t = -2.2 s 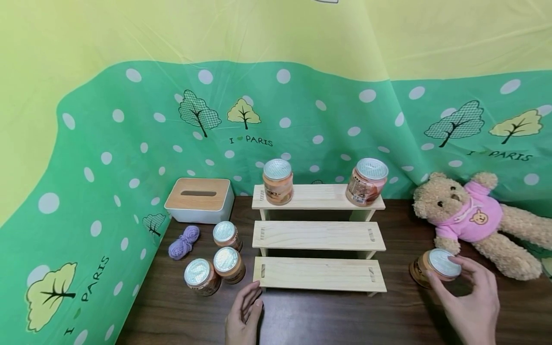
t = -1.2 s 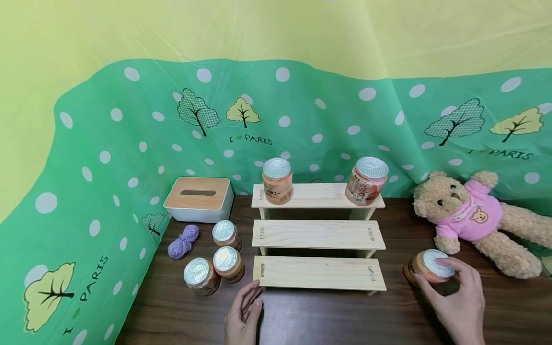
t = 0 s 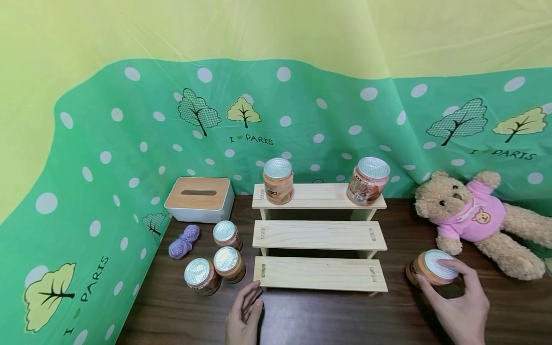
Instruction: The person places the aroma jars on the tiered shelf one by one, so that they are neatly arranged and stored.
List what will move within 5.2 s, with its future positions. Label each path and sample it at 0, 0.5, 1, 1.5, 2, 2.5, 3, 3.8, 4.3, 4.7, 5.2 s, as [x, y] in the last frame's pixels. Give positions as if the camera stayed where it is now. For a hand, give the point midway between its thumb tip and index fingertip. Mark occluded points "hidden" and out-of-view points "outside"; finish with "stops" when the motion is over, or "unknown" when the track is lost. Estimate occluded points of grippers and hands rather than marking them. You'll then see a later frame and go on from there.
orange aroma jar with silver lid: [432, 269] [434, 266] [434, 263] [424, 253] [412, 247] [399, 239] [381, 232] [372, 228] stops
right hand: [444, 271] [444, 268] [445, 262] [435, 253] [420, 247] [406, 240] [390, 234] [382, 230] [380, 226] [380, 227] [388, 228]

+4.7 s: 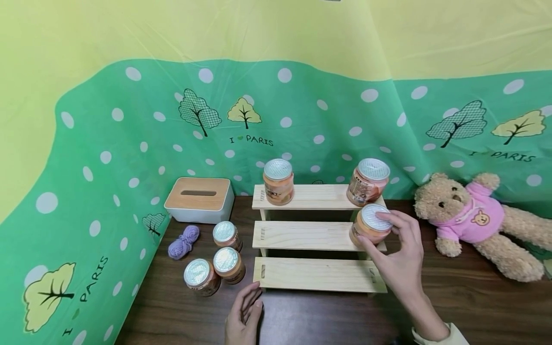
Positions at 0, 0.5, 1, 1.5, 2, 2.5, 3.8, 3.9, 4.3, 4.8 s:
right hand: [380, 228] [388, 229] [399, 240] [405, 253] [403, 268] [401, 278] [391, 287] stops

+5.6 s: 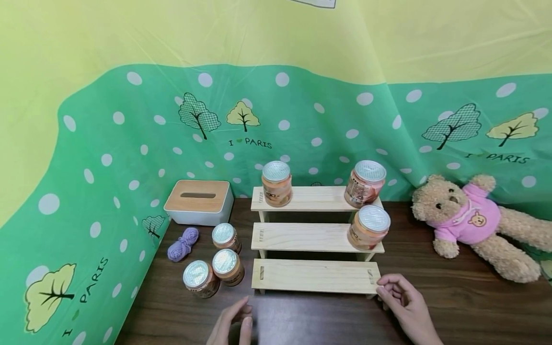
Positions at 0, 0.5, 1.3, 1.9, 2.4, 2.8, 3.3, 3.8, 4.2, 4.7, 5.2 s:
reddish aroma jar with silver lid: [200, 279] [200, 279] [200, 279] [200, 279] [201, 278] [200, 278] [200, 280] [199, 282] [198, 283] [194, 286] [190, 287]
left hand: [255, 309] [229, 305] [195, 290] [199, 283] [200, 281] [203, 282] [206, 283] [204, 285] [203, 287] [196, 289] [193, 292]

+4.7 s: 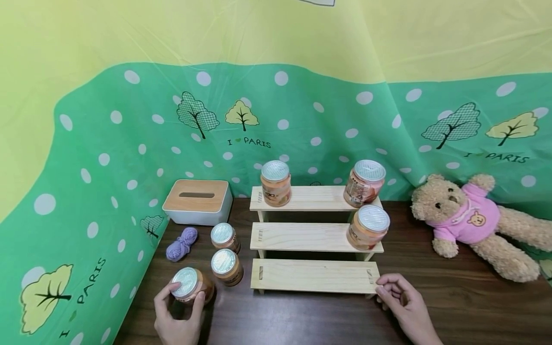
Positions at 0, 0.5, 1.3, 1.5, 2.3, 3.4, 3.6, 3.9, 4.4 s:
reddish aroma jar with silver lid: [192, 287] [188, 288] [203, 275] [212, 272] [241, 261] [264, 242] [268, 239] [272, 236] [272, 232]
left hand: [195, 290] [192, 292] [209, 281] [220, 278] [252, 267] [276, 246] [280, 243] [284, 239] [285, 233]

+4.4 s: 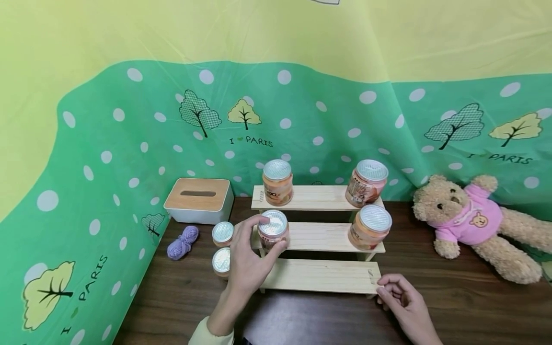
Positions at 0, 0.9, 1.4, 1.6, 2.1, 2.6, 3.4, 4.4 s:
left hand: [286, 232] [287, 228] [287, 227] [285, 227] [274, 237] [266, 251] [236, 264] [235, 266]

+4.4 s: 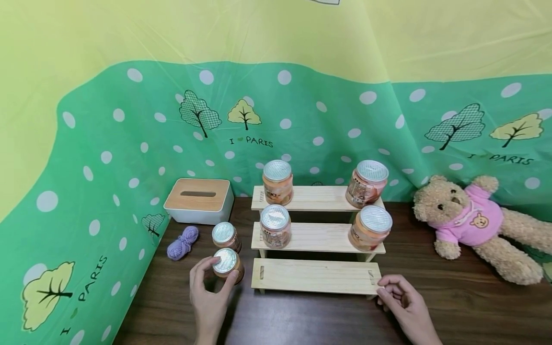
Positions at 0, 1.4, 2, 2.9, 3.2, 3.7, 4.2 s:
orange aroma jar with silver lid: [228, 265] [228, 268] [230, 270] [258, 281] [270, 284] [297, 281] [319, 283]
left hand: [235, 266] [237, 269] [240, 272] [270, 284] [283, 288] [310, 284] [333, 286]

